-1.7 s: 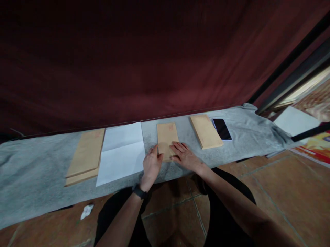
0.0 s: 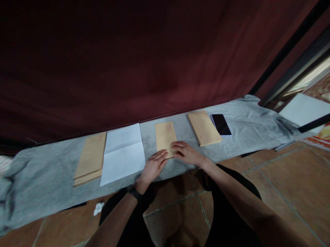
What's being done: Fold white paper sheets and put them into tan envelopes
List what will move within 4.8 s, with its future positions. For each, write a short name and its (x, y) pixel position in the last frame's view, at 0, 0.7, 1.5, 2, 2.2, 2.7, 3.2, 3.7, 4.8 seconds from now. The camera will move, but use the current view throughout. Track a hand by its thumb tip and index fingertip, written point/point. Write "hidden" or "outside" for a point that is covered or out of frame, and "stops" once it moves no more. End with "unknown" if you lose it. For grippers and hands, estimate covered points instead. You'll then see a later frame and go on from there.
left hand: (167, 161)/(169, 154) (165, 158)/(168, 156) (164, 155)/(167, 156) (162, 160)/(167, 155) (167, 166)/(169, 156) (169, 166)/(169, 156) (167, 166)/(166, 156) (166, 166)/(167, 156) (162, 156)/(156, 150)
right hand: (175, 156)/(170, 151) (175, 155)/(172, 153) (166, 169)/(165, 157) (170, 169)/(169, 155) (171, 168)/(170, 155) (174, 167)/(173, 155) (172, 167)/(171, 156) (170, 170)/(168, 159) (178, 166)/(175, 155)

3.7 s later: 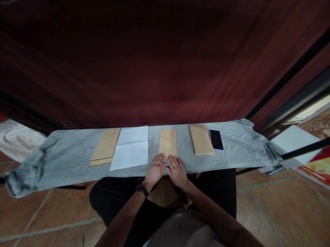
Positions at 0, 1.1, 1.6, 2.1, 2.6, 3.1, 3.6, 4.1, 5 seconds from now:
tan envelope: (168, 143) (168, 143) (173, 147) (173, 146) (173, 145) (173, 147) (173, 145) (174, 145) (185, 137)
left hand: (165, 165)/(166, 156) (162, 156)/(158, 150) (173, 159)/(169, 161) (168, 160)/(165, 157) (182, 150)/(182, 143) (179, 141)/(179, 135) (175, 169)/(177, 158) (170, 164)/(168, 155) (176, 150)/(175, 150)
right hand: (167, 168)/(167, 159) (174, 167)/(173, 157) (180, 172)/(177, 160) (178, 171)/(176, 161) (179, 170)/(177, 160) (179, 170)/(176, 159) (179, 170)/(176, 159) (177, 170)/(175, 160) (185, 149)/(182, 153)

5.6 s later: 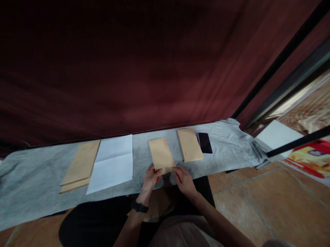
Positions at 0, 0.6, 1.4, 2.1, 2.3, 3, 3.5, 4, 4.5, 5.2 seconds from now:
left hand: (164, 168)/(160, 171) (168, 153)/(167, 145) (170, 176)/(172, 165) (170, 188)/(169, 174) (170, 187)/(170, 173) (169, 187)/(169, 173) (168, 188)/(164, 173) (169, 190)/(166, 173) (161, 190)/(158, 174) (169, 185)/(168, 172)
right hand: (174, 174)/(170, 171) (172, 181)/(168, 171) (174, 179)/(169, 171) (165, 166)/(161, 157) (164, 157)/(162, 148) (167, 179)/(166, 167) (170, 180)/(169, 168) (170, 184)/(167, 172) (175, 182)/(172, 171) (168, 176)/(166, 167)

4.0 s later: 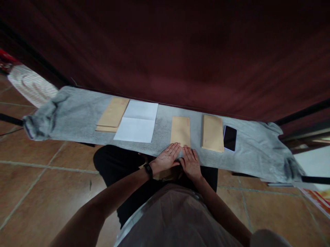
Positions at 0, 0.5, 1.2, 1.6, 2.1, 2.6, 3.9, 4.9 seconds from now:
tan envelope: (180, 133) (181, 133) (181, 131) (180, 131) (180, 131) (181, 132) (213, 131) (215, 133)
left hand: (179, 164)/(181, 148) (172, 161)/(174, 147) (181, 160)/(184, 149) (183, 161)/(185, 148) (181, 160)/(183, 148) (175, 145)/(173, 140) (203, 150)/(198, 148) (179, 153)/(178, 152)
right hand: (182, 159)/(182, 149) (186, 160)/(187, 149) (183, 152)/(182, 144) (184, 137)/(184, 130) (182, 144)/(182, 136) (184, 156)/(183, 147) (218, 147)/(212, 150) (217, 146)/(211, 150)

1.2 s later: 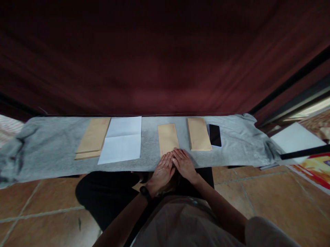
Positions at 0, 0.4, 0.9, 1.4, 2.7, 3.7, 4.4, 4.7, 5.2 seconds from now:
tan envelope: (168, 140) (168, 140) (168, 140) (169, 141) (197, 133) (200, 134) stops
creased white paper sheet: (122, 139) (122, 139) (122, 139) (122, 139) (122, 139) (122, 139) (120, 140) (120, 140) (152, 144)
left hand: (174, 168)/(174, 157) (176, 169)/(175, 156) (174, 169)/(173, 156) (165, 155)/(162, 151) (190, 154)/(187, 152) (169, 162)/(168, 162) (140, 158)/(135, 152) (133, 160)/(136, 157) (169, 163)/(171, 158)
right hand: (174, 160)/(172, 152) (172, 144)/(171, 137) (172, 152)/(171, 144) (176, 164)/(173, 155) (204, 148)/(200, 152) (204, 147)/(200, 152) (183, 157)/(180, 157) (183, 158)/(180, 157) (183, 150)/(178, 152)

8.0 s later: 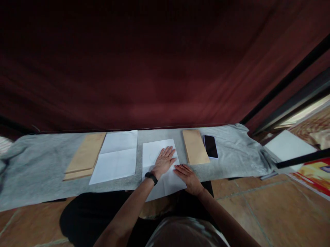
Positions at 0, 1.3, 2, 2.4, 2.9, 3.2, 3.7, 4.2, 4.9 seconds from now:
creased white paper sheet: (162, 166) (161, 164) (160, 155) (160, 152) stops
left hand: (175, 159)/(175, 151) (144, 186)/(147, 183) (146, 157)/(145, 162) (147, 150)/(145, 153) (148, 148)/(145, 149) (148, 148)/(145, 150) (148, 149)/(145, 145) (158, 157)/(155, 149) (154, 157)/(151, 150)
right hand: (179, 186)/(173, 172) (180, 180)/(175, 179) (176, 157)/(178, 158) (175, 151)/(178, 152) (170, 151)/(174, 144) (162, 156)/(163, 148) (162, 157)/(164, 148) (164, 156)/(165, 148) (157, 154)/(158, 147)

